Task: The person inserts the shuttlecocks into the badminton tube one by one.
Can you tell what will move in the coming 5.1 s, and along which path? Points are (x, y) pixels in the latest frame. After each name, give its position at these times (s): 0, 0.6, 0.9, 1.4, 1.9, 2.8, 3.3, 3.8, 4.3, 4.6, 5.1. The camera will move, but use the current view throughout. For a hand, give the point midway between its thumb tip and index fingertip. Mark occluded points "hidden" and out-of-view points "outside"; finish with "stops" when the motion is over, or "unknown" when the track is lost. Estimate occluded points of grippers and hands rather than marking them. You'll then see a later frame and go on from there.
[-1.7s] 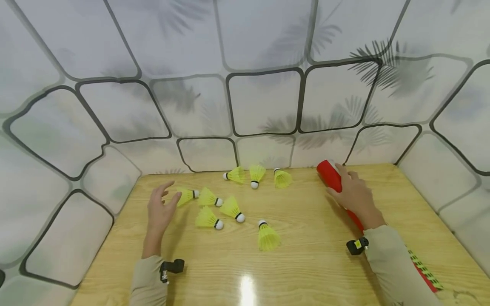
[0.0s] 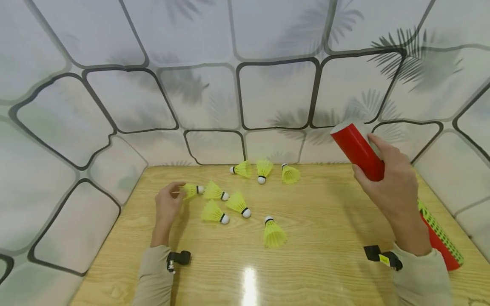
red badminton tube: (373, 167) (371, 172) (367, 173) (363, 174) (356, 174) (353, 176) (349, 177) (347, 178) stops
yellow shuttlecock: (192, 190) (185, 181) (185, 176) (194, 170) (209, 161) (264, 139) (289, 136) (301, 139) (310, 138) stops
left hand: (185, 187) (177, 179) (176, 173) (183, 169) (198, 161) (252, 138) (278, 136) (292, 140) (305, 148) (307, 151) (307, 156)
right hand: (363, 151) (362, 159) (359, 165) (357, 167) (350, 169) (345, 172) (341, 173) (337, 171) (334, 174) stops

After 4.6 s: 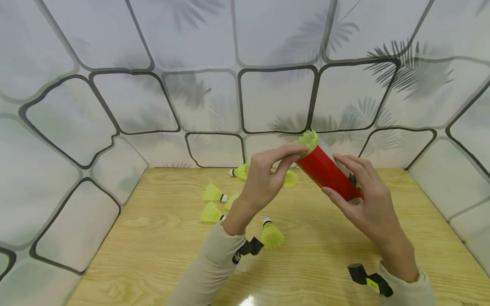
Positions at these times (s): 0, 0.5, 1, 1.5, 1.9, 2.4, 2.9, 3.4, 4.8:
yellow shuttlecock: (214, 194) (214, 194) (214, 194) (214, 194) (214, 194) (214, 194) (214, 194) (217, 195) (229, 172)
left hand: (305, 154) (304, 158) (280, 160) (235, 165) (214, 167) (210, 177) (213, 189) (210, 189) (215, 168)

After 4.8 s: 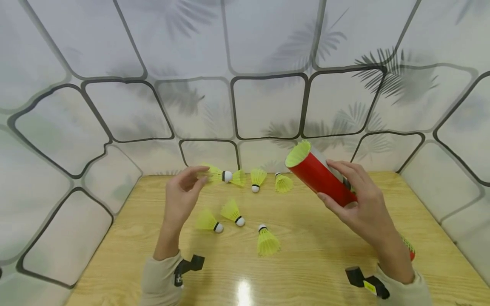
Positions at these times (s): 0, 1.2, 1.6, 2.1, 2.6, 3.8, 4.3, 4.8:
yellow shuttlecock: (217, 176) (254, 154) (275, 159) (282, 158) (283, 159) (289, 164) stops
left hand: (209, 174) (252, 155) (271, 159) (284, 167) (288, 171) (254, 180) (217, 197) (210, 209)
right hand: (324, 181) (318, 184) stops

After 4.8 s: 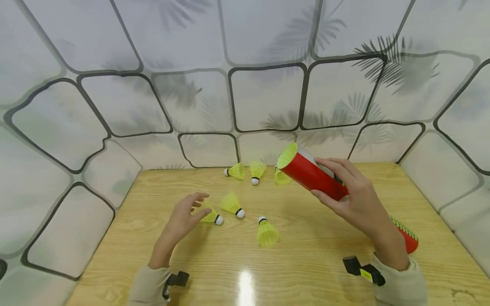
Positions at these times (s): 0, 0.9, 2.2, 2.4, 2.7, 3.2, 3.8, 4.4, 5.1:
red badminton tube: (332, 185) (335, 184) (333, 185) (333, 185) (332, 186) (327, 189) (317, 194) stops
yellow shuttlecock: (287, 156) (290, 155) (290, 155) (290, 156) (288, 156) (282, 160) (272, 162) hidden hidden
yellow shuttlecock: (211, 215) (211, 213) (220, 171) (225, 166) (230, 158) (233, 154) (253, 160) (259, 162) (264, 162)
left hand: (210, 202) (208, 205) (215, 171) (220, 166) (225, 161) (228, 161) (243, 166) (262, 175) (268, 178)
right hand: (315, 178) (318, 177) (317, 178) (317, 178) (316, 179) (310, 181) (298, 187) (294, 188) (295, 189)

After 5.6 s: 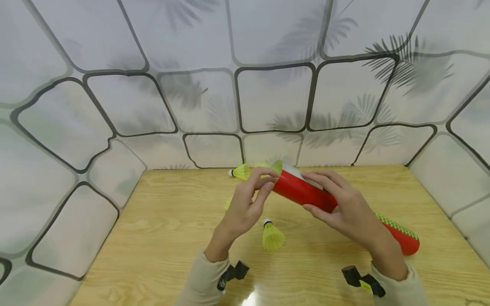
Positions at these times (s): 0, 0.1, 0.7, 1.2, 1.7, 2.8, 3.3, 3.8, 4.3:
red badminton tube: (324, 199) (325, 199) (339, 191) (344, 190) (345, 190) (342, 190) (339, 192) (336, 193) (327, 197)
yellow shuttlecock: (276, 168) (277, 168) (292, 163) (297, 160) (298, 160) (295, 161) (292, 162) (288, 164) (278, 169)
yellow shuttlecock: (228, 203) (228, 203) (228, 203) (228, 203) (241, 213) (237, 201) (228, 188) (215, 179) (217, 184)
left hand: (276, 181) (275, 181) (260, 184) (238, 187) (240, 196) (239, 191) (232, 180) (226, 172) (229, 171)
right hand: (303, 191) (304, 191) (321, 184) (325, 182) (326, 182) (324, 183) (321, 184) (316, 186) (308, 189)

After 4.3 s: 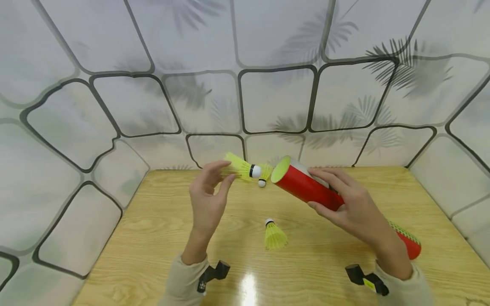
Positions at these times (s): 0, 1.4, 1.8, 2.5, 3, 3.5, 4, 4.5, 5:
red badminton tube: (329, 196) (317, 203) (318, 203) (327, 197) (350, 187) (357, 188) stops
yellow shuttlecock: (243, 168) (264, 173) (268, 177) (278, 172) (306, 157) (313, 154) (314, 154) (314, 154) (309, 156)
yellow shuttlecock: (274, 235) (274, 235) (274, 235) (274, 235) (274, 235) (275, 231) (258, 218) (254, 198) (259, 181)
left hand: (233, 170) (266, 184) (269, 185) (265, 184) (282, 218) (277, 233) (259, 217) (251, 196) (256, 180)
right hand: (310, 189) (296, 196) (295, 196) (307, 190) (334, 180) (339, 180) (341, 179) (341, 178) (336, 181)

